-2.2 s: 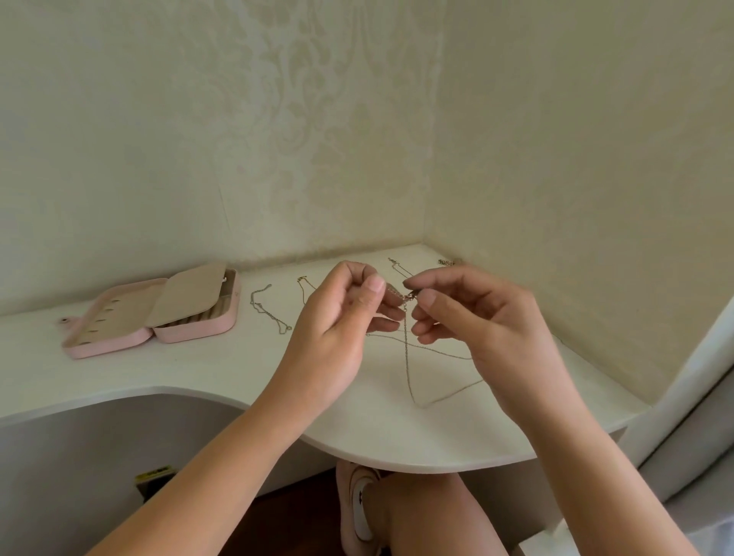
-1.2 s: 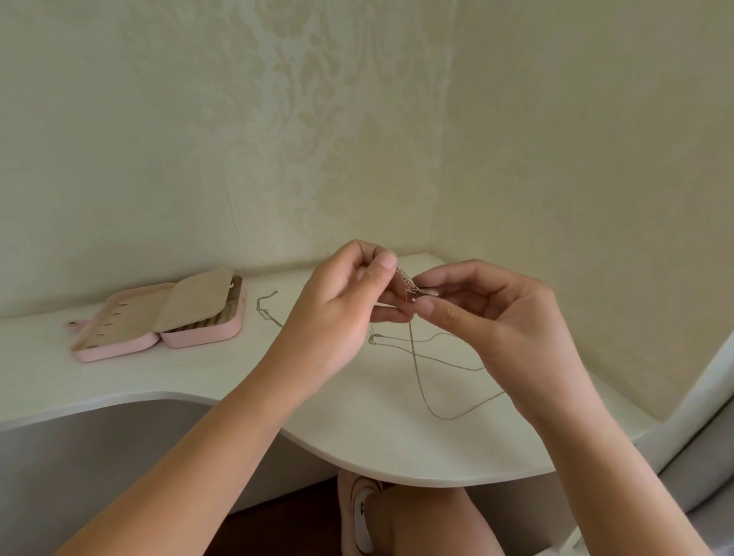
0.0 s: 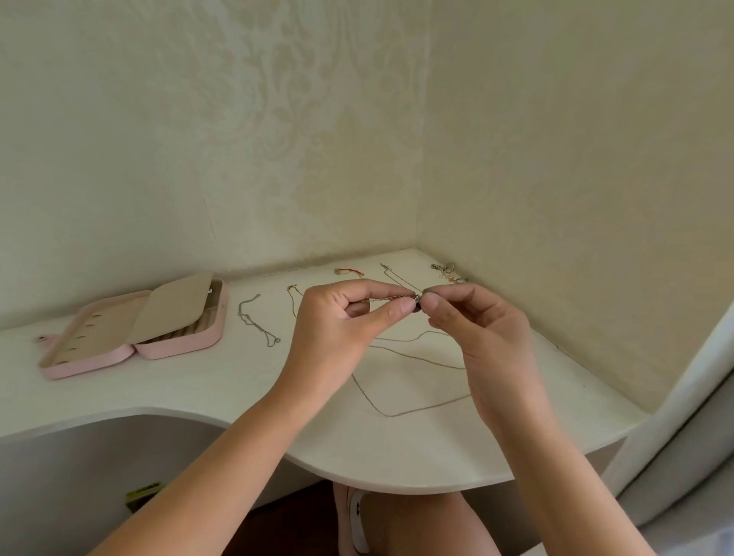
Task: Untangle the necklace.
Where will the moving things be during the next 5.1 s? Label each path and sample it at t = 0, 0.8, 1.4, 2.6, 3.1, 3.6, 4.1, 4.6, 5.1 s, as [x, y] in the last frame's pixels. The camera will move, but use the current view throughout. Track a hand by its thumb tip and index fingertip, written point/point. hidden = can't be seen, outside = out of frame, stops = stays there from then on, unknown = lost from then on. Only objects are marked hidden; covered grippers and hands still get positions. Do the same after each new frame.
silver chain necklace with oval pendant: [378, 407] [415, 331] [381, 392] [314, 409] [330, 410] [356, 410] stops
left hand: [414, 296]/[414, 293] [386, 345]/[389, 374] [354, 376]/[357, 378] [312, 320]/[311, 335] [342, 370]/[347, 375] [369, 371]/[375, 376] [377, 382]/[377, 393] [371, 353]/[375, 368] [365, 369]/[367, 384]
right hand: [427, 298]/[424, 301] [482, 285]/[481, 288] [436, 336]/[435, 331] [334, 439]/[336, 440] [368, 382]/[357, 378] [389, 365]/[388, 352] [392, 376]/[391, 378] [385, 361]/[381, 353] [380, 374]/[369, 367]

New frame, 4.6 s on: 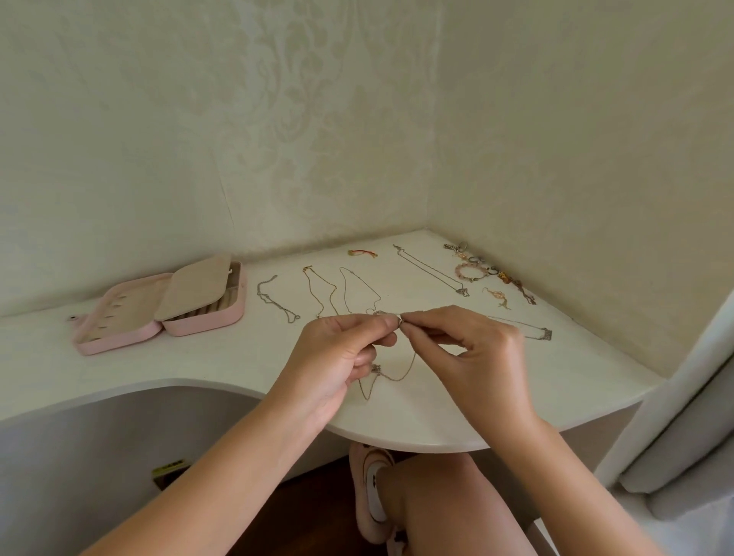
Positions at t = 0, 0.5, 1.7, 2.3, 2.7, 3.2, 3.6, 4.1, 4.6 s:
silver chain necklace with oval pendant: [381, 373] [377, 373] [382, 385] [392, 389] [394, 384] [411, 266] [355, 317] [308, 338] [284, 327]
left hand: [394, 319]/[400, 331] [390, 334]/[393, 345] [395, 350]/[402, 350] [402, 347]/[403, 357] [400, 338]/[403, 348] [316, 188]/[328, 200] [276, 278]/[290, 279] [236, 319]/[244, 335] [390, 317]/[393, 290]
right hand: [408, 325]/[405, 318] [404, 337]/[394, 331] [413, 344]/[413, 339] [413, 352]/[411, 352] [416, 339]/[414, 339] [449, 284]/[476, 317] [418, 319]/[434, 331] [359, 351]/[363, 356] [445, 323]/[444, 311]

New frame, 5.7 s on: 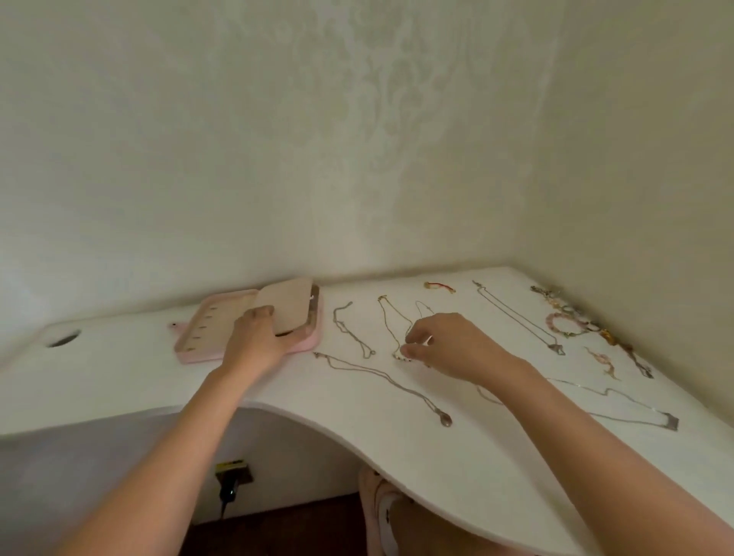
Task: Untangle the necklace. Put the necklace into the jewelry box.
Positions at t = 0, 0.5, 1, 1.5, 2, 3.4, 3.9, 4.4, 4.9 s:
silver chain necklace with oval pendant: [387, 377] [387, 377] [387, 377] [379, 379] [389, 346] [283, 242] [337, 287] [374, 334] [392, 342]
pink jewelry box: [249, 322] [243, 329] [249, 357] [254, 357] [292, 373] [330, 359] [337, 373] [338, 375] [346, 374]
left hand: [310, 325]/[271, 314] [224, 338]/[238, 322] [215, 368]/[237, 338] [247, 331]/[241, 345] [285, 353]/[275, 342] [308, 338]/[302, 331] [319, 328]/[320, 338] [332, 328]/[333, 332] [375, 295]/[387, 305]
right hand: [399, 345]/[406, 344] [347, 372]/[342, 351] [341, 340]/[329, 340] [338, 332]/[336, 340] [356, 241]/[335, 240] [252, 130]/[236, 137] [309, 170]/[295, 178] [374, 216]/[370, 215] [409, 282]/[406, 276]

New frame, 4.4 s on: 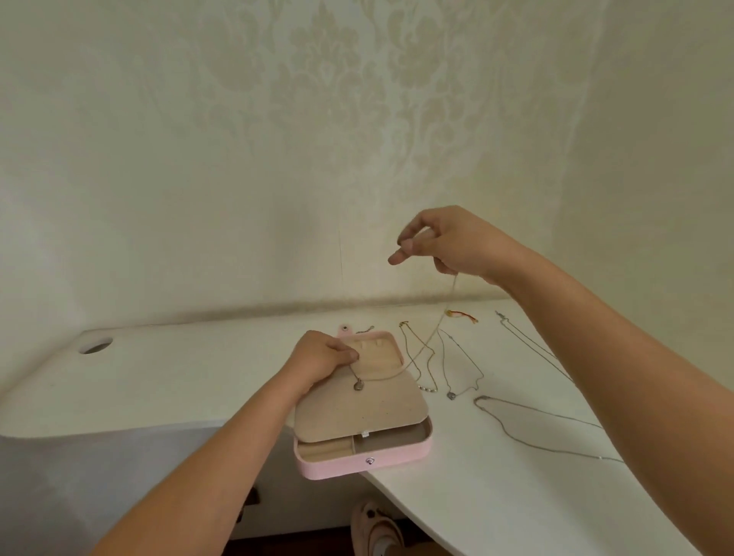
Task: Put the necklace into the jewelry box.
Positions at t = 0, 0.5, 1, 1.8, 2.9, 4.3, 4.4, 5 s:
silver chain necklace with oval pendant: [404, 365] [420, 376] [447, 376] [441, 365] [444, 367] [428, 390] [428, 390] [445, 390]
left hand: [356, 353]/[356, 357] [403, 323]/[415, 335] [444, 354]/[455, 361] [428, 335]/[427, 340] [442, 351]/[448, 349] [418, 331]/[422, 359] [412, 331]/[416, 357] [433, 345]/[440, 369]
right hand: [406, 247]/[402, 246] [439, 314]/[436, 308] [439, 356]/[458, 348] [438, 330]/[430, 331] [447, 346]/[443, 342] [452, 346]/[452, 345] [455, 343]/[456, 341] [463, 345]/[467, 338]

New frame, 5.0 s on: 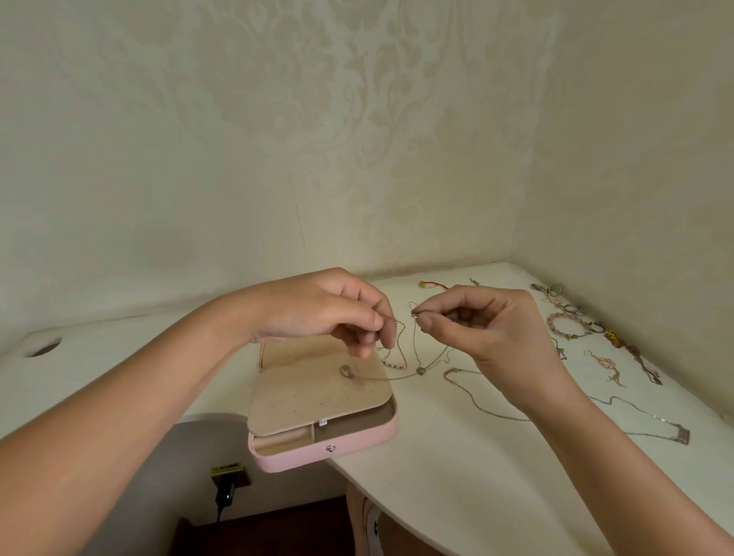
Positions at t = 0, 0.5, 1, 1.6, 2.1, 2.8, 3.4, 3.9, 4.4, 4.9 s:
silver chain necklace with oval pendant: [388, 376] [392, 382] [391, 395] [394, 383] [327, 301] [224, 240] [211, 280] [206, 315] [205, 320] [213, 321]
pink jewelry box: [321, 394] [321, 394] [321, 394] [321, 394] [321, 394] [317, 377] [312, 370] stops
left hand: [382, 324]/[390, 350] [407, 320]/[412, 358] [415, 329]/[422, 362] [398, 317]/[414, 340] [314, 307]/[321, 305] [304, 340]/[281, 349] [299, 338]/[275, 347] [295, 336]/[274, 344] stops
right hand: [415, 322]/[417, 314] [425, 329]/[420, 324] [410, 332]/[413, 332] [419, 316]/[413, 322] [336, 190]/[326, 211] [235, 159]/[240, 175] [228, 207]/[230, 209] [230, 278]/[233, 274] [241, 291]/[243, 288] [244, 293]/[248, 289]

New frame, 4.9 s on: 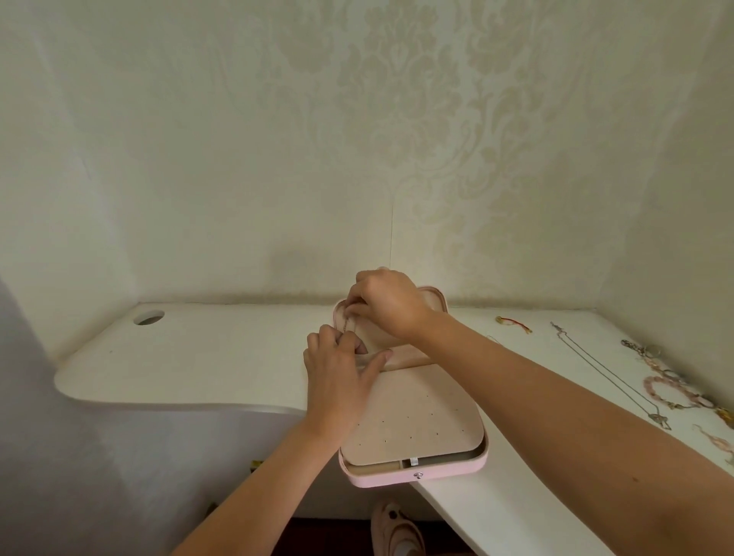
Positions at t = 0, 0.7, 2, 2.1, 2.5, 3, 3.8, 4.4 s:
gold chain bracelet with small beads: [476, 373] [476, 373] [476, 373] [476, 373] [469, 365] [460, 343] [450, 327] [440, 312]
left hand: [385, 350]/[360, 356] [385, 348]/[361, 353] [363, 341]/[345, 359] [366, 345]/[345, 361] [385, 349]/[368, 356] [382, 345]/[367, 346] stops
right hand: [345, 301]/[346, 298] [343, 301]/[346, 298] [496, 321]/[474, 323] [509, 332]/[486, 334] [452, 328]/[447, 314] [446, 281]/[444, 281] [386, 302]/[353, 300] [384, 267]/[374, 270]

